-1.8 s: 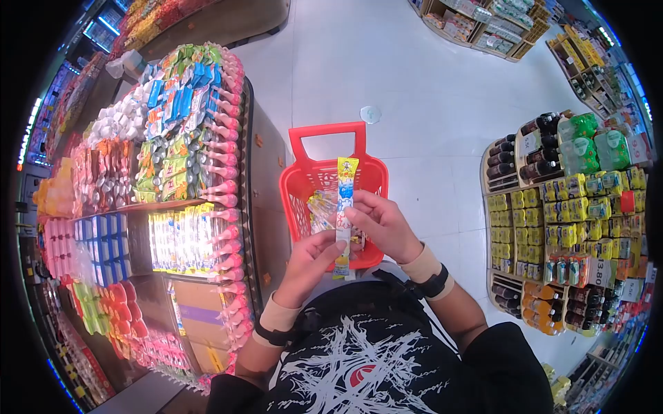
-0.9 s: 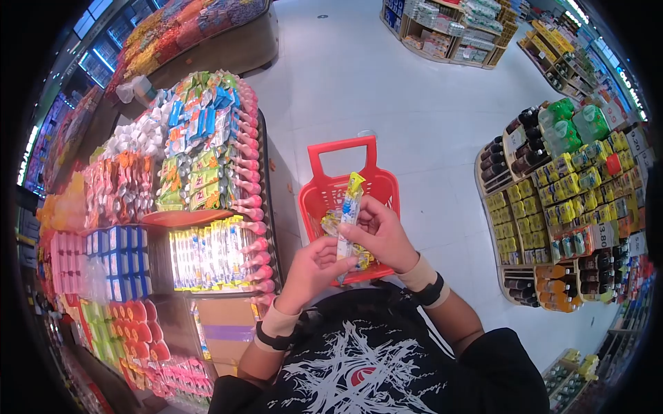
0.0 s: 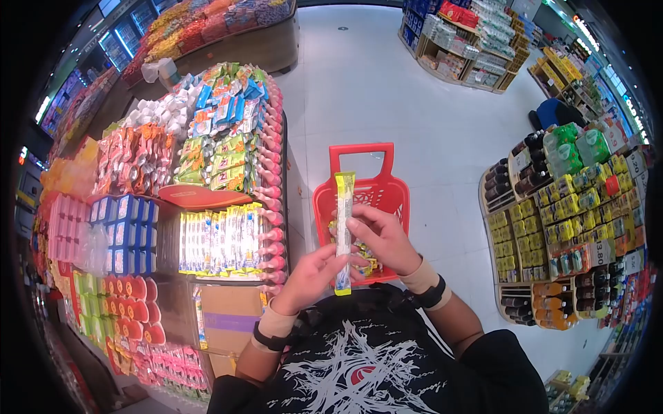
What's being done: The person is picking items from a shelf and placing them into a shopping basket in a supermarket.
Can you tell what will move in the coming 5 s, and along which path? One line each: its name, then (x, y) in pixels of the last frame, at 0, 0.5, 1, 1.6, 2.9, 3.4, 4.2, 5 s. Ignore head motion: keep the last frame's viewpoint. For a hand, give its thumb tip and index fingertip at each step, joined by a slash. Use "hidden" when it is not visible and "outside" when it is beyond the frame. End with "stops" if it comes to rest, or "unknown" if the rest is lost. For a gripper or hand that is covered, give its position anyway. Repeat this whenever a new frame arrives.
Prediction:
white snack stick packet with yellow ends: (344, 234) (341, 244) (318, 255) (287, 235) (206, 237) (209, 235) hidden hidden
left hand: (345, 257)/(358, 252) (324, 250)/(328, 244) (302, 250)/(303, 238) (292, 243)/(290, 230) (214, 240)/(207, 242) (214, 238)/(208, 240) (328, 245)/(322, 243) (347, 268)/(344, 271)
right hand: (350, 223)/(342, 216) (340, 241)/(336, 230) (321, 267)/(318, 252) (314, 259)/(312, 247) (379, 218)/(377, 219) (404, 204)/(400, 205) (429, 206)/(426, 210) (395, 248)/(395, 251)

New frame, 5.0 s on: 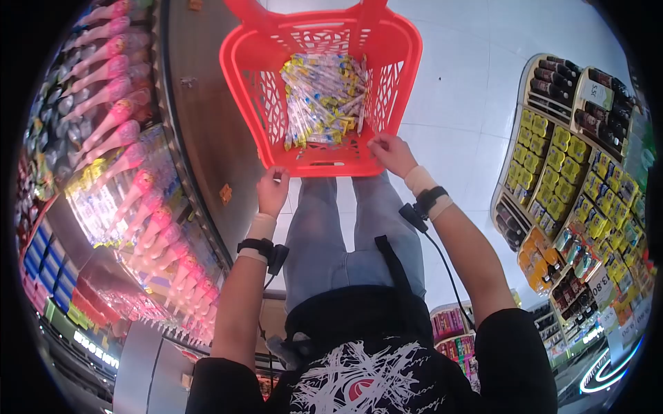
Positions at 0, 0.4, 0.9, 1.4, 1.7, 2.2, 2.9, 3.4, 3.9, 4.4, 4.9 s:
white snack stick packet with yellow ends: hidden hidden hidden hidden (323, 88) (322, 100) (326, 125) (327, 168) (343, 183) (361, 198) (391, 273)
left hand: (285, 170)/(283, 171) (294, 149)/(295, 152) (295, 117)/(293, 119) (299, 85)/(295, 81) (306, 82)/(302, 80) (304, 92)/(299, 98) (308, 125)/(306, 129) (333, 162)/(332, 162) (336, 164)/(341, 163) (331, 192)/(339, 175) (333, 296)/(324, 261)
right hand: (370, 148)/(371, 150) (348, 131)/(349, 135) (345, 115)/(346, 119) (344, 102)/(343, 106) (345, 97)/(347, 100) (343, 100)/(346, 102) (351, 116)/(352, 115) (342, 141)/(340, 134) (355, 155)/(350, 140) (402, 212)/(396, 195) (445, 277)/(436, 255)

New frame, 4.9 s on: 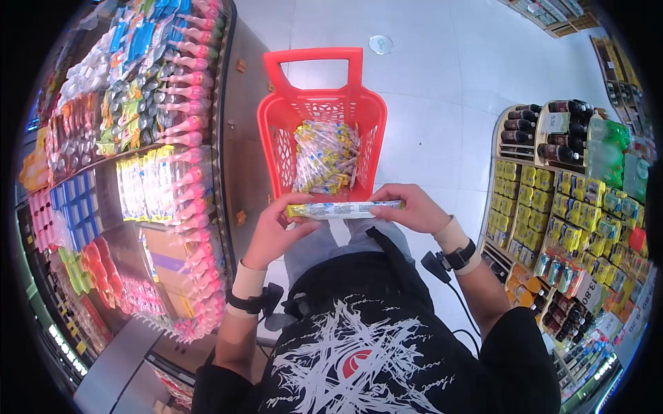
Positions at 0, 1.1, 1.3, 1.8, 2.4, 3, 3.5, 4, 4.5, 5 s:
white snack stick packet with yellow ends: (345, 210) (260, 260) (250, 262) (222, 272) (191, 274) (185, 275) (182, 276) (181, 281) (176, 264) (148, 218)
left hand: (313, 226)/(310, 200) (230, 266)/(230, 251) (219, 272)/(220, 253) (198, 271)/(197, 257) (168, 257)/(174, 246) (173, 266)/(170, 256) (169, 267)/(169, 256) (160, 270)/(162, 238) (181, 272)/(186, 256) (150, 226)/(152, 218)
right hand: (376, 211)/(372, 205) (299, 265)/(300, 253) (289, 264)/(290, 261) (255, 281)/(257, 266) (212, 297)/(209, 280) (205, 298)/(204, 283) (202, 299)/(200, 279) (199, 293)/(199, 289) (190, 289)/(194, 274) (224, 250)/(225, 240)

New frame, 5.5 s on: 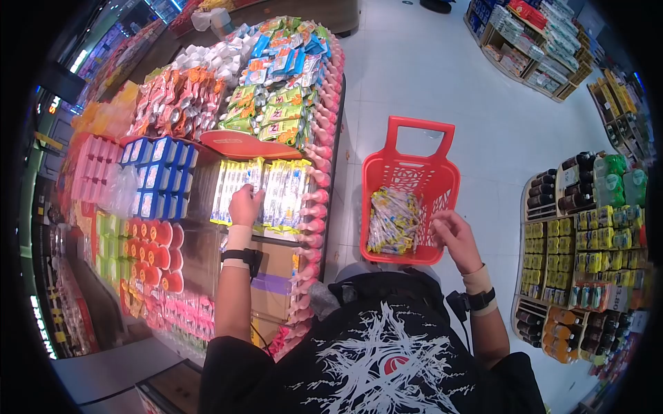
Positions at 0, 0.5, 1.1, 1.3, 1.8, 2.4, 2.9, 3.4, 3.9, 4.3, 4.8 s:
left hand: (262, 193)/(252, 192) (257, 190)/(252, 193) (266, 183)/(262, 191) (308, 192)/(304, 198) (377, 242)/(373, 249) (551, 182)/(556, 164) (378, 272)/(374, 272) (379, 251)/(376, 255) (383, 231)/(380, 233) stops
right hand: (439, 221)/(433, 219) (448, 221)/(444, 221) (474, 212)/(470, 213) (477, 214)/(476, 213) (521, 223)/(512, 208) (527, 229)/(515, 214) (517, 217)/(507, 206) (459, 197)/(459, 196) (428, 214)/(429, 213) (413, 217)/(416, 216) (404, 215)/(406, 216)

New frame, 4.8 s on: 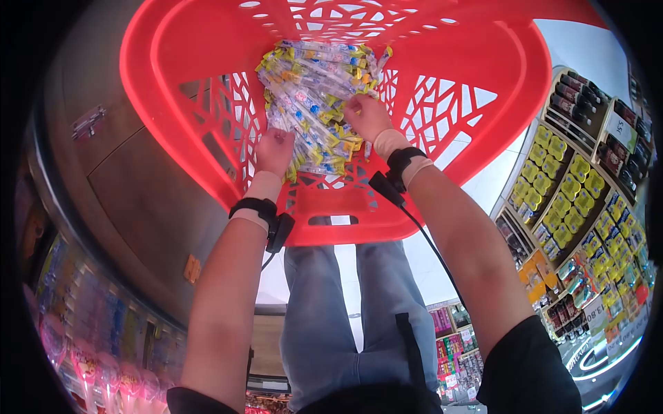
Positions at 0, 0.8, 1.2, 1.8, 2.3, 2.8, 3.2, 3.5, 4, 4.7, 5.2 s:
white snack stick packet with yellow ends: (287, 91) (287, 103) (309, 140) (344, 216) (396, 309) outside outside outside outside hidden hidden
left hand: (291, 134)/(285, 136) (301, 108)/(304, 116) (299, 121)/(300, 127) (348, 225)/(359, 204) (399, 307)/(407, 290) outside outside unknown
right hand: (344, 109)/(348, 106) (311, 135)/(316, 139) (322, 170)/(325, 179) (379, 241)/(381, 233) (424, 329)/(424, 296) outside/(410, 405) outside outside unknown

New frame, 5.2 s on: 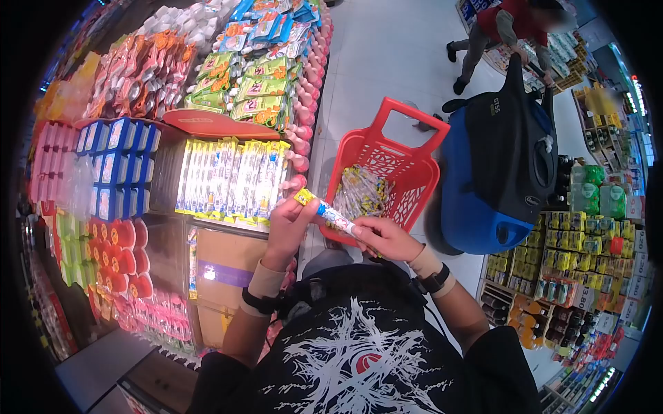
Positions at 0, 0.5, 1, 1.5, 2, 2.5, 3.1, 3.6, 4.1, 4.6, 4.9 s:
white snack stick packet with yellow ends: (340, 220) (344, 219) (347, 225) (350, 232) (350, 236) (349, 236) (350, 235) (347, 229) (338, 223) (282, 198) (242, 186)
left hand: (315, 202)/(320, 208) (318, 201)/(323, 204) (319, 201)/(324, 204) (324, 207)/(328, 208) (325, 210)/(327, 215) (325, 210)/(328, 213) (323, 214)/(328, 214) (321, 214)/(327, 209) (332, 226)/(333, 219) (283, 203)/(287, 193) (245, 181)/(236, 182)
right hand: (356, 232)/(349, 236) (367, 221)/(361, 239) (367, 227)/(365, 246) (370, 234)/(367, 253) (366, 246)/(352, 248) (367, 250)/(352, 248) (366, 251)/(356, 251) (368, 238)/(359, 247) (350, 245)/(353, 235) (362, 238)/(357, 227) (376, 235)/(371, 228)

